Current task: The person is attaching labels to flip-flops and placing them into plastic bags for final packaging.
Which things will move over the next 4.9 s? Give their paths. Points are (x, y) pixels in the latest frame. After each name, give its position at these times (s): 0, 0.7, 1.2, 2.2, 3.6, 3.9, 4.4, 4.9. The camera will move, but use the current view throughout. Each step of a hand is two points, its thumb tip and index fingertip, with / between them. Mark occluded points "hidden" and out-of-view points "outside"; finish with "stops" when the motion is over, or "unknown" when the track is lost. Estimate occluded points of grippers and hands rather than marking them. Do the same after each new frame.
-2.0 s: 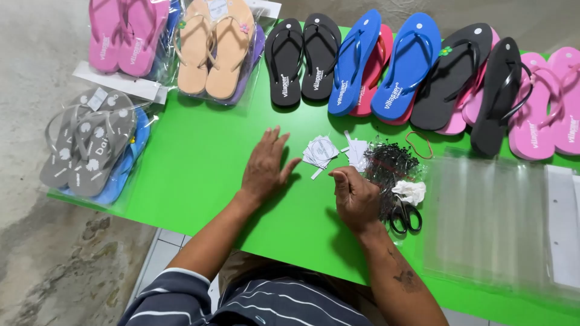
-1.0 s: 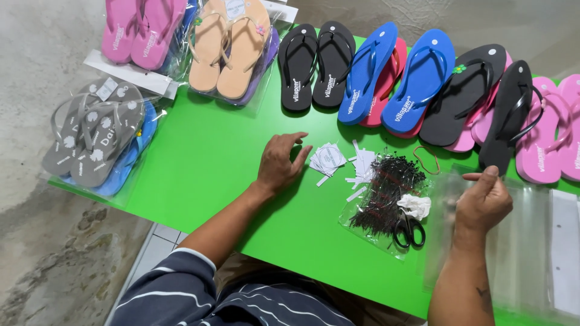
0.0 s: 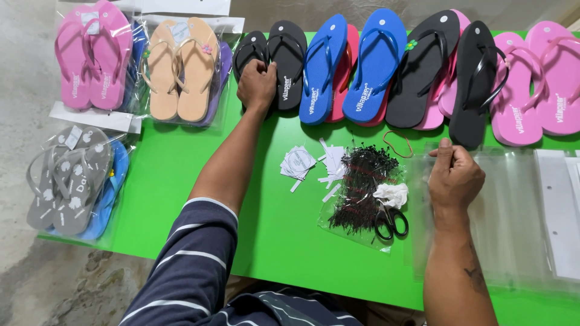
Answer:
pair of black flip-flops: (270, 66) (248, 77) (214, 169) (236, 197) (250, 198) stops
left hand: (273, 64)/(267, 74) (238, 85)/(248, 79) (205, 160)/(214, 154) (240, 200)/(231, 202) (220, 210)/(194, 190) (226, 211)/(197, 190) (239, 239)/(224, 222) (245, 248)/(233, 232)
right hand: (446, 140)/(434, 155) (444, 141)/(433, 156) (443, 140)/(432, 155) (445, 140)/(435, 155) (272, 199)/(289, 183) (281, 197)/(293, 182) (261, 248)/(269, 221) (257, 260)/(257, 237)

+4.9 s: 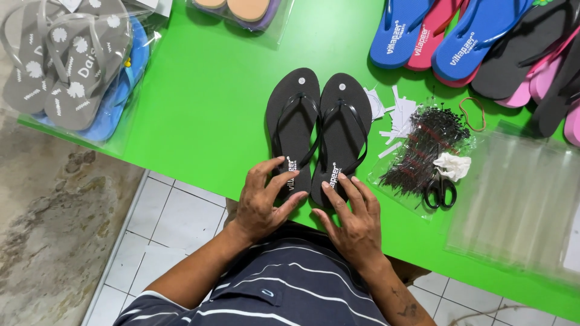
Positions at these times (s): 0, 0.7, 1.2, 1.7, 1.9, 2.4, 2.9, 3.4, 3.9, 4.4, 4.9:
black plastic loop fastener: hidden hidden hidden hidden hidden hidden hidden hidden (466, 65) (436, 82) (482, 45)
left hand: (304, 192)/(297, 172) (318, 151)/(310, 126) (336, 180)/(327, 148) (390, 218)/(411, 199) (400, 217)/(417, 197) (441, 204)/(448, 162) (448, 207)/(442, 158) stops
right hand: (314, 206)/(323, 184) (311, 174)/(334, 141) (342, 191)/(353, 166) (412, 198)/(415, 193) (418, 201)/(419, 198) (472, 153)/(474, 155) (452, 85)/(452, 90) (450, 79)/(447, 82) (473, 55)/(469, 64) (439, 82)/(440, 74) (481, 46)/(484, 40)

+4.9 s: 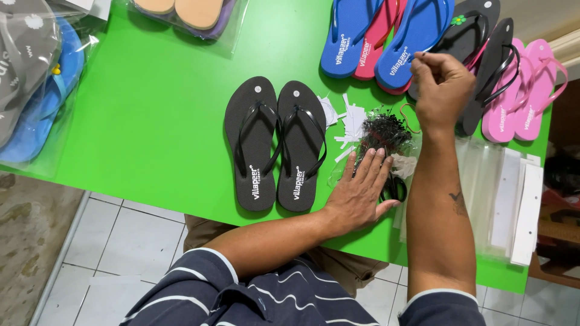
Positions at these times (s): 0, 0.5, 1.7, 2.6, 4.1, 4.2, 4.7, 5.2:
black plastic loop fastener: (416, 58) (432, 105) (283, 140) (295, 136) stops
left hand: (399, 203)/(390, 158) (400, 203)/(399, 162) (276, 142)/(270, 128) (289, 137)/(284, 136) (290, 136)/(289, 130) stops
right hand: (415, 59)/(417, 54) (435, 99)/(450, 96) (292, 136)/(298, 142) (306, 139)/(308, 138) (293, 136)/(296, 137) stops

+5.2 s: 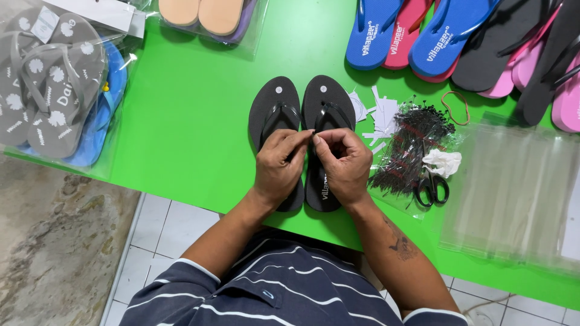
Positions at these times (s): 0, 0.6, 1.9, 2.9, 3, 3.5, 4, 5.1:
left hand: (306, 138)/(312, 131) (304, 133)/(308, 129) (301, 131)/(300, 127) (306, 135)/(306, 135) (306, 135)/(306, 135) (308, 136)/(310, 134) (308, 136)/(312, 132) (308, 135)/(308, 137)

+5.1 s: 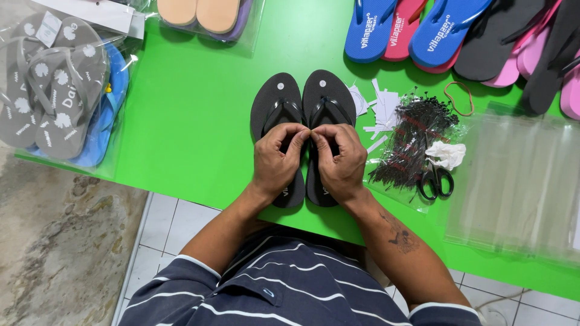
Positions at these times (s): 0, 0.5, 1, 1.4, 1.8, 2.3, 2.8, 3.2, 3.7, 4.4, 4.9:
left hand: (306, 128)/(306, 131) (300, 127)/(303, 132) (296, 123)/(300, 119) (294, 122)/(298, 115) (297, 123)/(296, 117) (302, 126)/(303, 123) (302, 127)/(305, 124) (303, 128)/(307, 126) (301, 128)/(303, 128) (305, 129)/(307, 130) (306, 127)/(308, 130)
right hand: (315, 131)/(315, 131) (309, 134)/(313, 127) (310, 131)/(311, 123) (321, 131)/(320, 120) (308, 132)/(310, 128) (307, 131)/(308, 130) (310, 132)/(311, 131) (312, 132)/(313, 131) stops

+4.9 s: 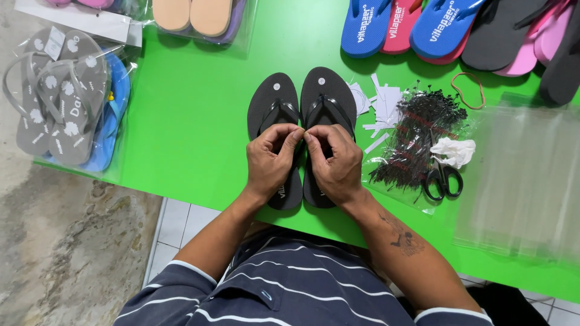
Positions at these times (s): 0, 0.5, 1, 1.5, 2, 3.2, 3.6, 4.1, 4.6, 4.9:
pair of black flip-flops: (302, 138) (302, 138) (302, 138) (302, 138) (302, 138) (296, 144) (297, 143) (275, 101) (274, 108) (274, 108)
left hand: (299, 129)/(301, 132) (293, 129)/(297, 130) (293, 127)/(297, 130) (295, 128)/(299, 132) (294, 130)/(298, 135) (267, 131)/(277, 114) (305, 140)/(276, 104) (273, 92)/(247, 54) (355, 198)/(357, 174) (356, 198)/(358, 175)
right hand: (310, 132)/(308, 135) (303, 132)/(305, 129) (301, 133)/(301, 131) (302, 132)/(302, 132) (300, 136)/(302, 135) (337, 132)/(335, 127) (357, 127)/(355, 123) (355, 130)/(354, 128) (404, 138)/(403, 134) (510, 183)/(548, 192)

